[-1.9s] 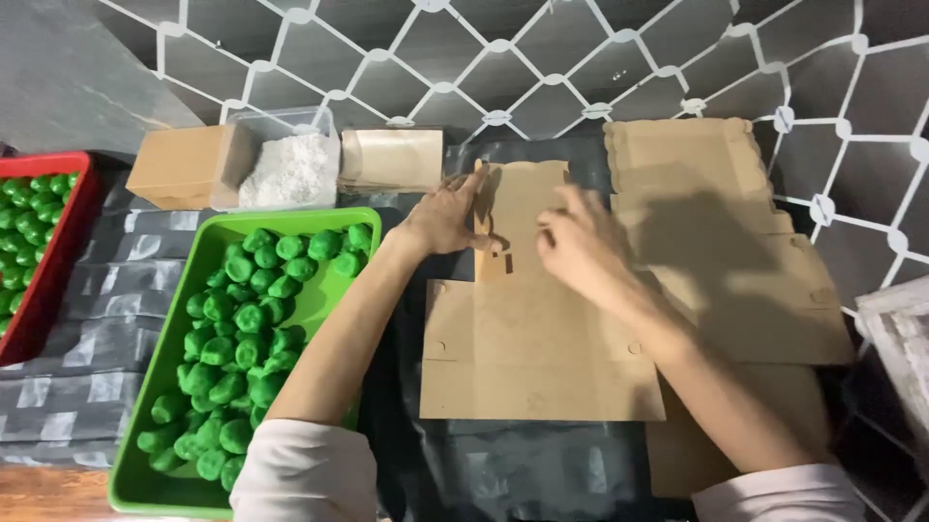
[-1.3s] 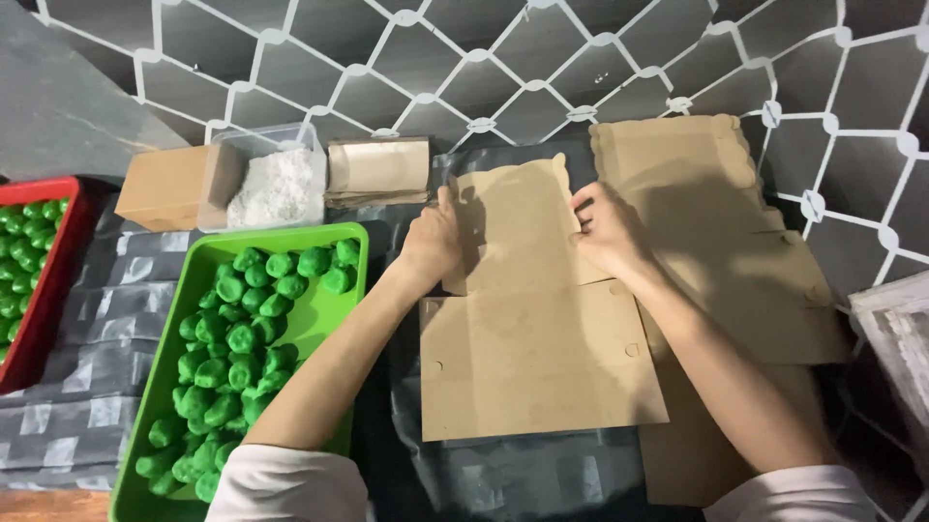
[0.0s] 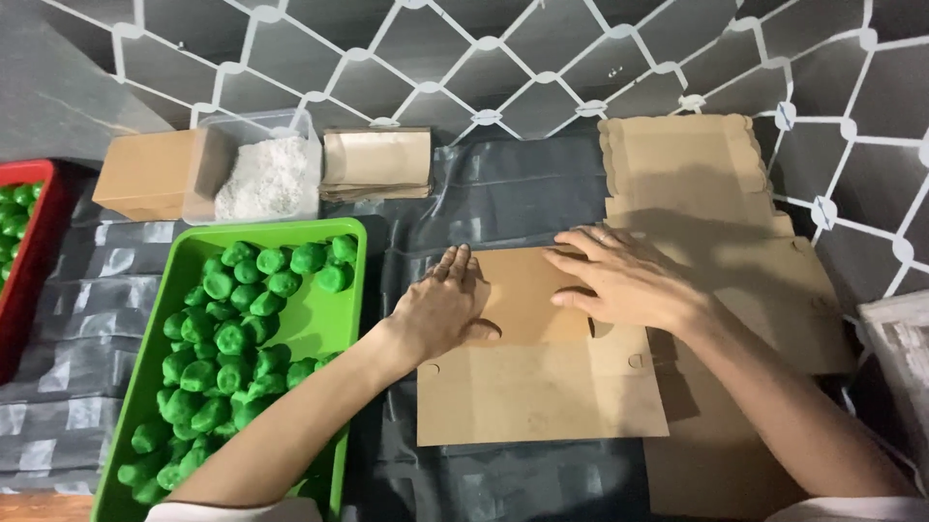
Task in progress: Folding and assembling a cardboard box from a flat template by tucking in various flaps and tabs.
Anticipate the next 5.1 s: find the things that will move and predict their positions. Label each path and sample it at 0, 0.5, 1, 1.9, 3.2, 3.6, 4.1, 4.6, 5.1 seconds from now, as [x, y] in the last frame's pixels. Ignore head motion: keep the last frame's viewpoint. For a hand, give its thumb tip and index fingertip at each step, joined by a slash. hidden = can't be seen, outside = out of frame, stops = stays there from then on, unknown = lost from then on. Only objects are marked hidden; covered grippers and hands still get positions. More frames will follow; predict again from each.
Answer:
left hand: [502, 338]/[475, 263] [494, 351]/[473, 262] [497, 319]/[484, 289] [493, 322]/[483, 290] [485, 337]/[485, 291] [488, 339]/[486, 293] [487, 337]/[487, 291] [483, 337]/[485, 290] [479, 335]/[484, 288]
right hand: [554, 302]/[553, 262] [600, 338]/[570, 315] [556, 285]/[520, 268] [577, 271]/[524, 253] [532, 271]/[488, 255] [621, 274]/[573, 255] [523, 270]/[478, 253] [580, 280]/[530, 256] [560, 275]/[505, 256]

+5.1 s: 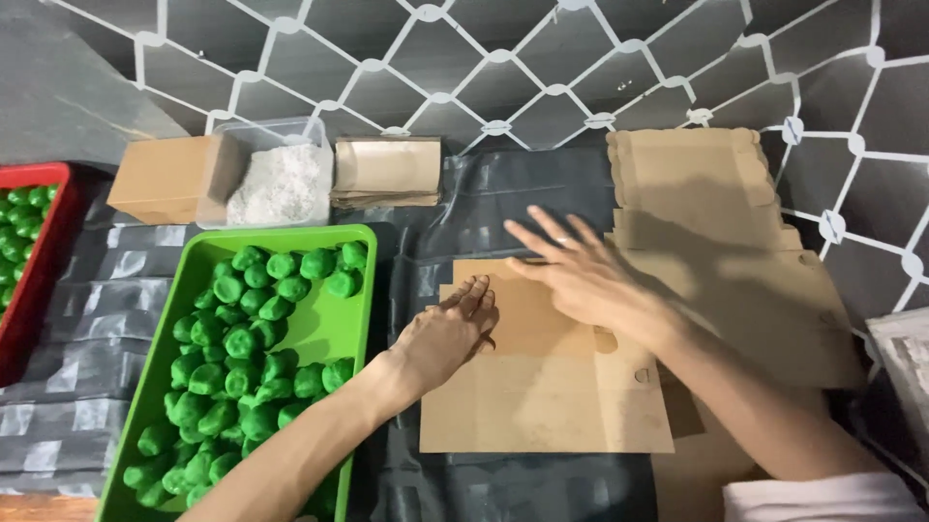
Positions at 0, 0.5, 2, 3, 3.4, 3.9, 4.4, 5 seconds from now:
left hand: [486, 345]/[492, 298] [503, 359]/[506, 299] [513, 281]/[491, 230] [507, 294]/[469, 266] [508, 295]/[471, 252] [506, 294]/[470, 253] [503, 296]/[478, 259] [493, 292]/[501, 257]
right hand: [568, 286]/[514, 265] [573, 369]/[564, 305] [583, 254]/[552, 233] [540, 248]/[496, 237] [521, 234]/[484, 236] [530, 248]/[484, 239] [576, 242]/[547, 223] [524, 239]/[479, 236]

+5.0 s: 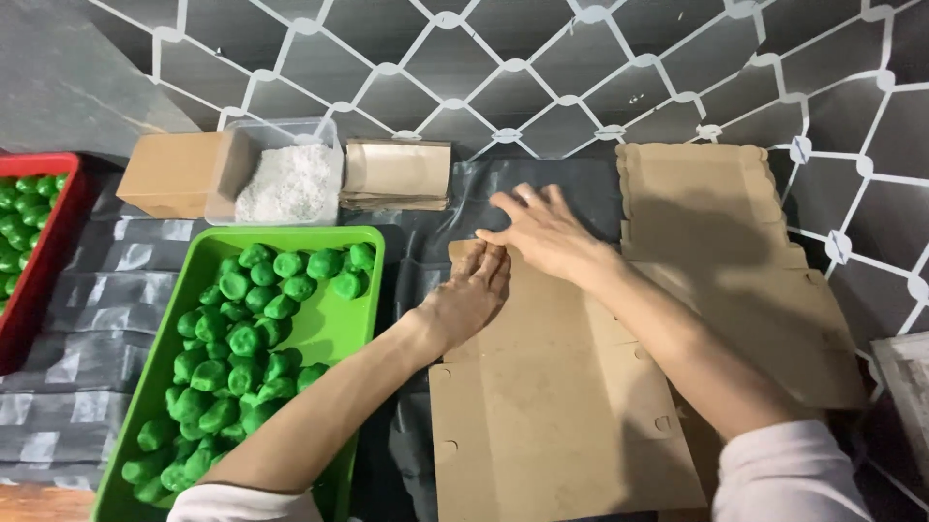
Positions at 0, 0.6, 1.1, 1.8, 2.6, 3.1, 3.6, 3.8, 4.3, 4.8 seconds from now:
brown cardboard box template: [552, 371] [550, 369] [549, 368] [548, 365] [549, 369] [548, 378] [550, 297] [550, 300] [546, 295] [544, 295]
left hand: [498, 298]/[507, 263] [491, 299]/[503, 267] [491, 302]/[502, 265] [495, 299]/[502, 265] [497, 299]/[503, 261] [469, 279]/[468, 239] [478, 302]/[453, 241] [481, 298]/[456, 266] [456, 337]/[449, 302] [455, 347]/[442, 327]
right hand: [531, 246]/[486, 241] [554, 243]/[501, 245] [594, 246]/[555, 241] [573, 246]/[526, 244] [619, 246]/[583, 239] [555, 224]/[551, 225] [626, 155]/[599, 122] [528, 310]/[530, 304] [508, 416]/[490, 408] [494, 421]/[438, 445]

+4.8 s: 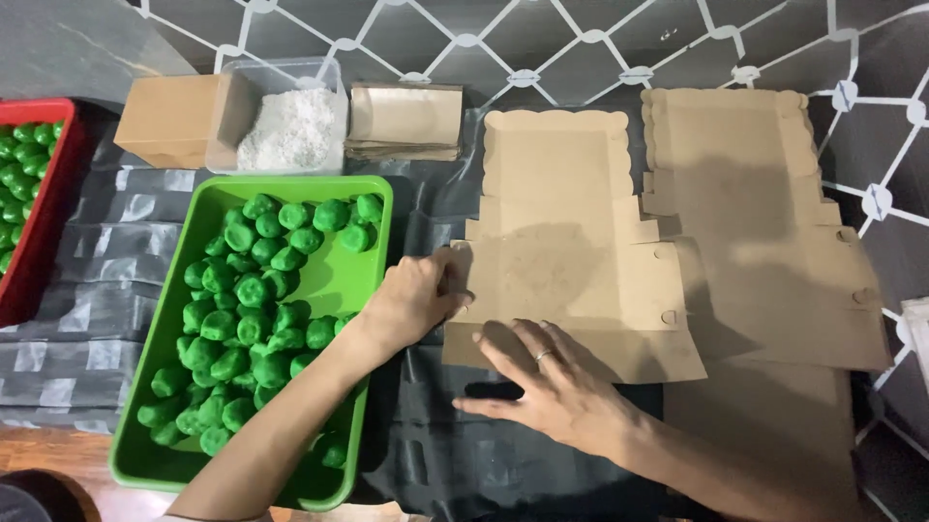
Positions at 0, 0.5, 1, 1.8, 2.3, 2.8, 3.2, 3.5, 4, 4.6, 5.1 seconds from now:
brown cardboard box template: [560, 249] [565, 248] [571, 234] [572, 217] stops
left hand: [465, 302]/[453, 282] [469, 305]/[465, 289] [501, 292]/[500, 267] [521, 288]/[509, 250] [531, 292]/[516, 255] [530, 289]/[517, 256] [531, 290]/[521, 257] [532, 289]/[522, 254] [531, 284]/[521, 251] [525, 283]/[517, 250] [530, 280]/[521, 257]
right hand: [505, 377]/[449, 398] [506, 373]/[500, 380] [521, 303]/[505, 290] [541, 289]/[519, 261] [539, 296]/[520, 244] [538, 298]/[524, 263] [534, 293]/[522, 268] [535, 291]/[525, 266] [530, 282]/[524, 260] [526, 278]/[521, 262] [523, 294]/[523, 279]

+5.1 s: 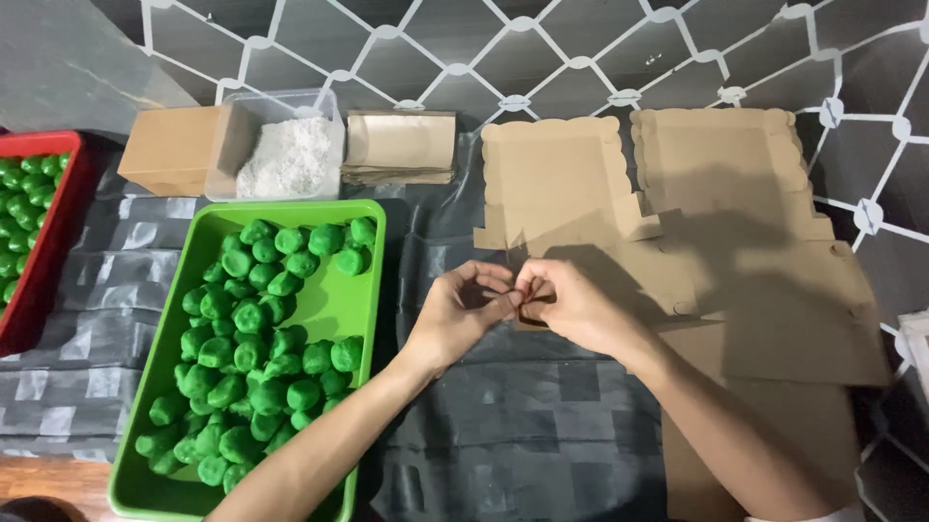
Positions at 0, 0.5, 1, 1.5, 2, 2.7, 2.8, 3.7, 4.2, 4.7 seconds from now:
brown cardboard box template: [563, 236] [570, 235] [569, 236] [563, 232] [558, 226] [559, 222] [558, 221] [550, 216] stops
left hand: [521, 304]/[513, 281] [498, 303]/[503, 286] [678, 356]/[677, 322] [662, 309]/[696, 287] [654, 306]/[624, 301] [631, 312]/[637, 272] [628, 309]/[633, 267] [610, 289]/[611, 278] [603, 291]/[600, 270] [621, 304]/[610, 272]
right hand: [515, 317]/[515, 303] [644, 231]/[635, 212] [662, 282]/[671, 267] [668, 274]/[653, 270] [657, 296]/[645, 268] [630, 301]/[625, 269] [628, 299]/[625, 268] [630, 293]/[623, 262] [608, 289]/[611, 255] [611, 288]/[616, 255]

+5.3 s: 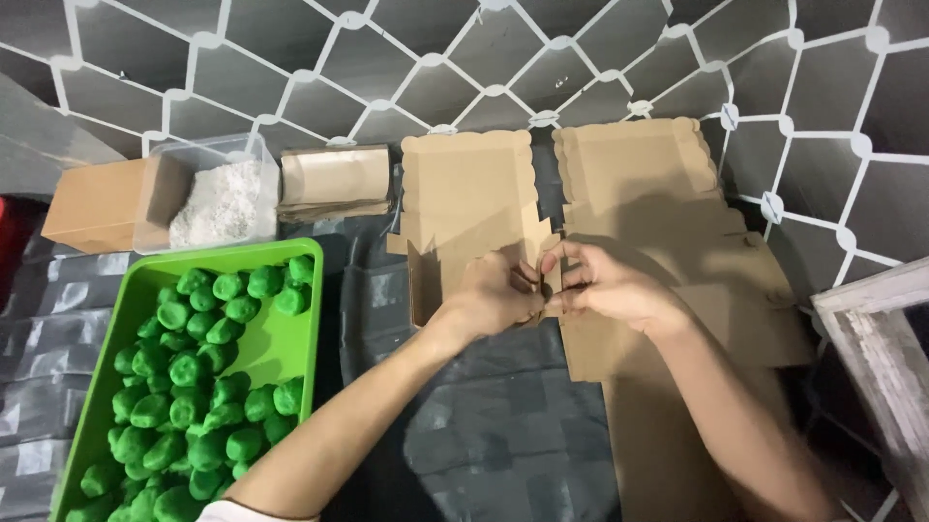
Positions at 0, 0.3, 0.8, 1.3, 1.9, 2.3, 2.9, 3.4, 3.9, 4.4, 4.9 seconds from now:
left hand: [539, 311]/[539, 288] [530, 307]/[531, 291] [536, 304]/[532, 290] [531, 302]/[536, 291] [535, 302]/[541, 289] [540, 300]/[541, 287] [541, 301]/[543, 289] [536, 300]/[539, 285] [532, 292]/[536, 283] [535, 307]/[528, 275] [539, 299]/[533, 279]
right hand: [548, 302]/[544, 270] [549, 303]/[540, 271] [547, 305]/[547, 269] [537, 300]/[541, 268] [539, 306]/[537, 273] [538, 304]/[536, 274] [543, 300]/[542, 285] [547, 293]/[545, 278] [538, 286]/[543, 277] [559, 233]/[536, 203] [512, 219]/[506, 218]

